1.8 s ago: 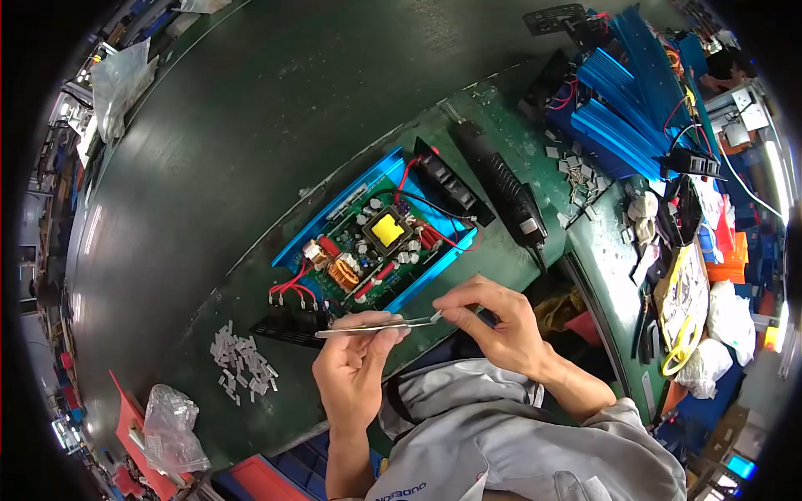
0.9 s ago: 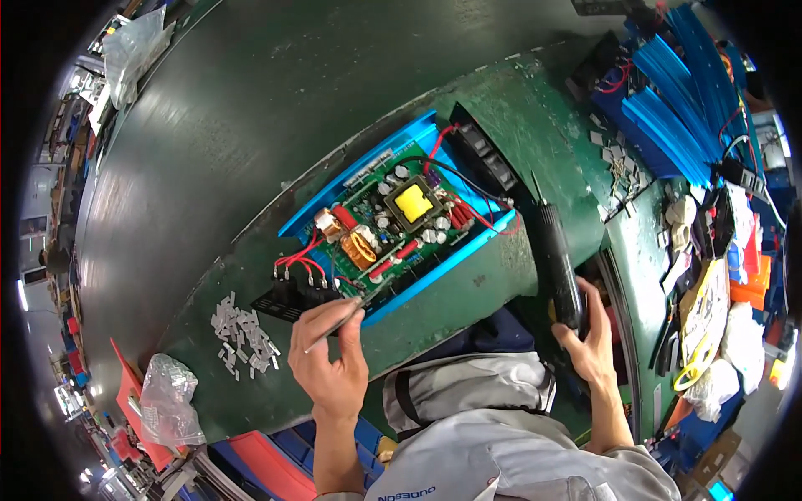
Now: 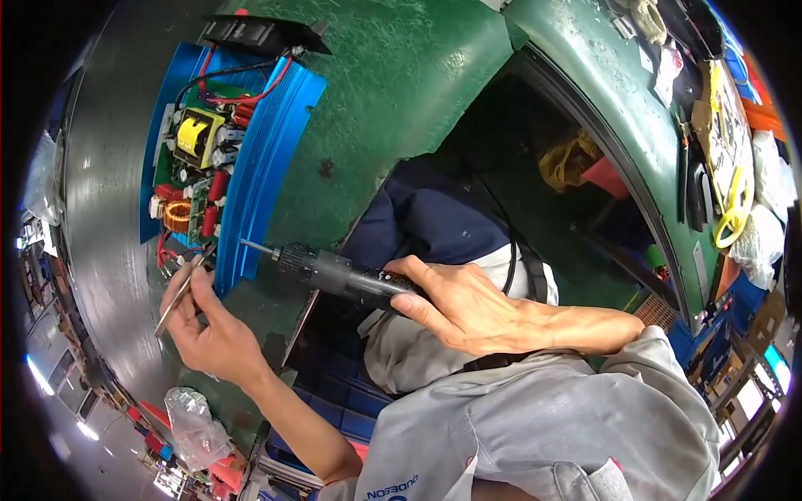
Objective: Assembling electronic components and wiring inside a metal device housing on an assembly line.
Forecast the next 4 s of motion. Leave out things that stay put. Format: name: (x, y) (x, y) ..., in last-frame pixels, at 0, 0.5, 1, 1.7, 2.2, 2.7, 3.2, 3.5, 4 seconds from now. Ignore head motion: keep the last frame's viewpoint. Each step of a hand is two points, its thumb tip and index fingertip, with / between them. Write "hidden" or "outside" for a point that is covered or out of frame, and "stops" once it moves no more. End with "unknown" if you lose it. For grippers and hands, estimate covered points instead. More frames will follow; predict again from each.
metal tweezers: (183, 291) (179, 289) (199, 296) (198, 304) (183, 335) (228, 304) (232, 307) hidden hidden
black electric screwdriver: (345, 278) (339, 278) (375, 282) (379, 287) (386, 288) (383, 293) (367, 290) (401, 240) (462, 155)
left hand: (190, 274)/(180, 269) (187, 273)/(179, 267) (220, 273)/(211, 274) (223, 276)/(206, 275) (206, 296)/(191, 294) (257, 284)/(238, 255) (241, 286)/(228, 259) (180, 308)/(181, 291) (224, 321)/(205, 326)
right hand: (395, 303)/(392, 270) (387, 286)/(388, 284) (421, 275)/(411, 308) (426, 262)/(406, 314) (423, 321)/(415, 308) (435, 282)/(425, 320) (415, 283)/(410, 339) (458, 244)/(440, 247) (483, 199)/(471, 173)

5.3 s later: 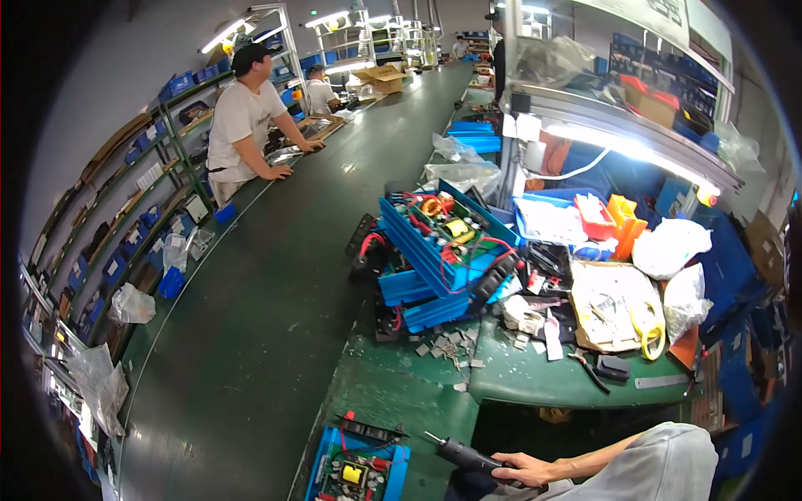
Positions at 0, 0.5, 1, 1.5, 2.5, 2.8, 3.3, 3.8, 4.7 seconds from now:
black electric screwdriver: (474, 460) (468, 495) outside outside (485, 492) outside (478, 480) (475, 482) outside
left hand: outside outside (355, 499)/(350, 494) (359, 493)/(359, 488) (402, 498)/(392, 488) outside/(384, 494) outside outside outside
right hand: (488, 473)/(487, 475) outside/(485, 496) outside/(464, 500) (470, 490)/outside (498, 481)/(497, 496) (482, 487)/outside (496, 475)/(490, 486) (493, 473)/(486, 484) (489, 497)/(475, 498)

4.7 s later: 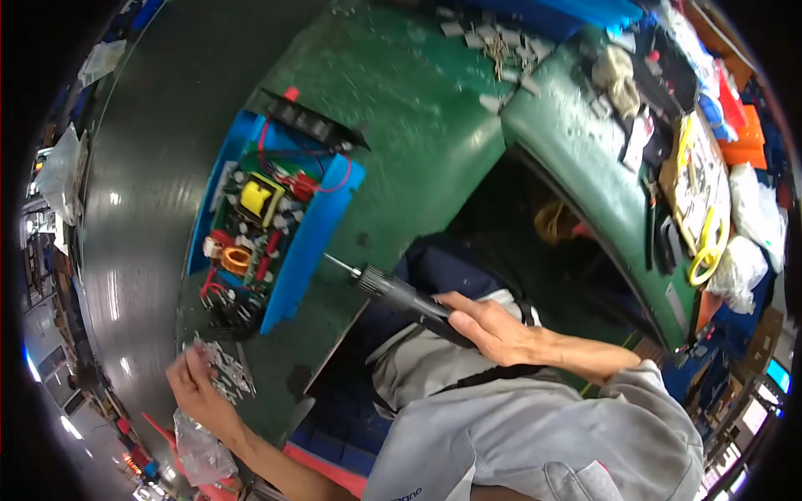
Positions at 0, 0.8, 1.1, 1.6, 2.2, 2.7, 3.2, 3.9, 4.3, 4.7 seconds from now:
black electric screwdriver: (411, 303) (373, 308) (363, 315) (376, 302) (384, 307) (400, 316) (414, 327) (417, 330) (382, 317) (374, 318)
left hand: (188, 354)/(191, 352) (258, 268)/(257, 260) (258, 273)/(255, 272) (275, 270)/(274, 263) (276, 282)/(273, 279) (273, 274)/(270, 267) (282, 281)/(279, 273) (282, 281)/(276, 274) (264, 275)/(261, 268) (256, 270)/(259, 265)
right hand: (452, 315)/(432, 300) (417, 328)/(412, 300) (417, 326)/(413, 327) (421, 314)/(425, 346) (420, 317)/(408, 311) (430, 313)/(415, 317) (441, 323)/(430, 349) (445, 323)/(427, 339) (423, 325)/(409, 316) (419, 328)/(405, 314)

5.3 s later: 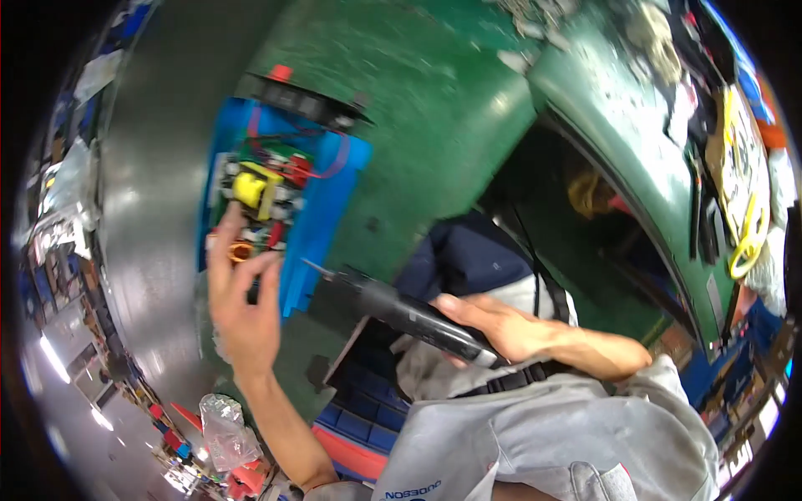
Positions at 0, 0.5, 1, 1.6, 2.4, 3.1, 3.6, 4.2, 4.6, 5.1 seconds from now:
black electric screwdriver: (407, 314) (431, 310) (444, 317) (414, 303) (449, 251) (405, 73) stops
blue housing with circuit board: (269, 207) (269, 207) (269, 207) (269, 207) (261, 204) (101, 168) stops
blue housing with circuit board: hidden hidden hidden hidden hidden hidden hidden hidden (308, 112) (309, 213)
left hand: (270, 263)/(268, 255) (282, 290)/(293, 267) (315, 289)/(298, 267) (302, 289)/(297, 272) (302, 263)/(294, 250) (294, 157)/(279, 145) (308, 144)/(299, 138) (310, 140)/(305, 134) (197, 227)/(201, 207) (264, 274)/(263, 271)
right hand: (440, 298)/(421, 340) (465, 297)/(446, 333) (475, 313)/(461, 339) (451, 317)/(457, 336) (491, 280)/(479, 285) unknown

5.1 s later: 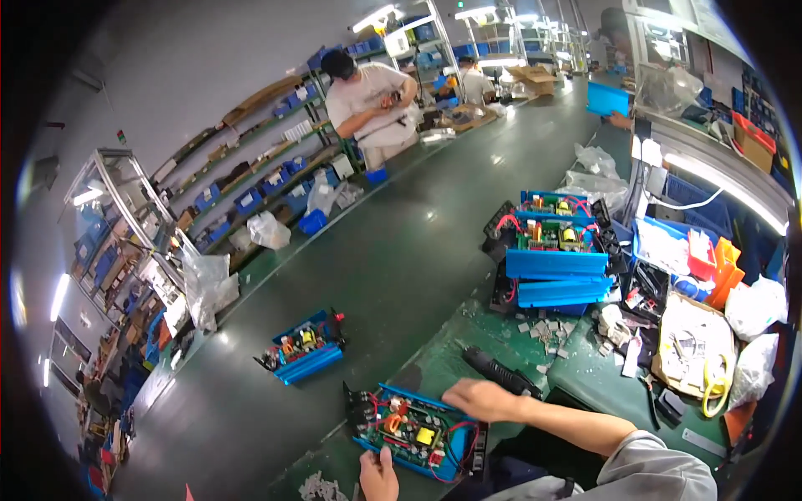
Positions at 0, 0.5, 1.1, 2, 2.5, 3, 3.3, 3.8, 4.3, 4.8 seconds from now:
blue housing with circuit board: (414, 432) (413, 434) (413, 431) (415, 422) (430, 414) (413, 435) (416, 441) (419, 434) stops
left hand: (380, 452)/(372, 453) (351, 450)/(340, 431) (384, 446)/(375, 466) (389, 400)/(381, 400) (363, 433)/(352, 420) unknown
right hand: (450, 399)/(448, 395) (493, 449)/(489, 451) (467, 454)/(476, 456) (491, 415)/(489, 402) (477, 406)/(483, 386) (474, 391)/(479, 371) (476, 397)/(474, 380) (478, 398)/(472, 388) (381, 445)/(363, 424) (395, 447)/(394, 443)

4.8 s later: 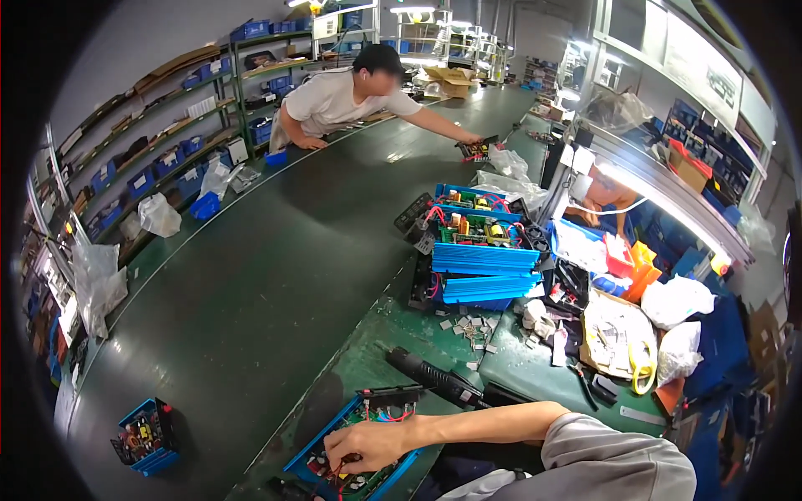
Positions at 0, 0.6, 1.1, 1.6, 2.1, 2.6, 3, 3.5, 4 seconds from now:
left hand: (314, 500)/(283, 498) outside/(288, 500) outside outside outside outside/(351, 498) stops
right hand: (343, 475)/(339, 470) (342, 457)/(345, 451) (408, 439)/(398, 417) (428, 435)/(419, 424) (428, 438)/(417, 425) (428, 432)/(416, 419) (425, 434)/(412, 422) (420, 433)/(409, 424) (416, 429)/(406, 415)

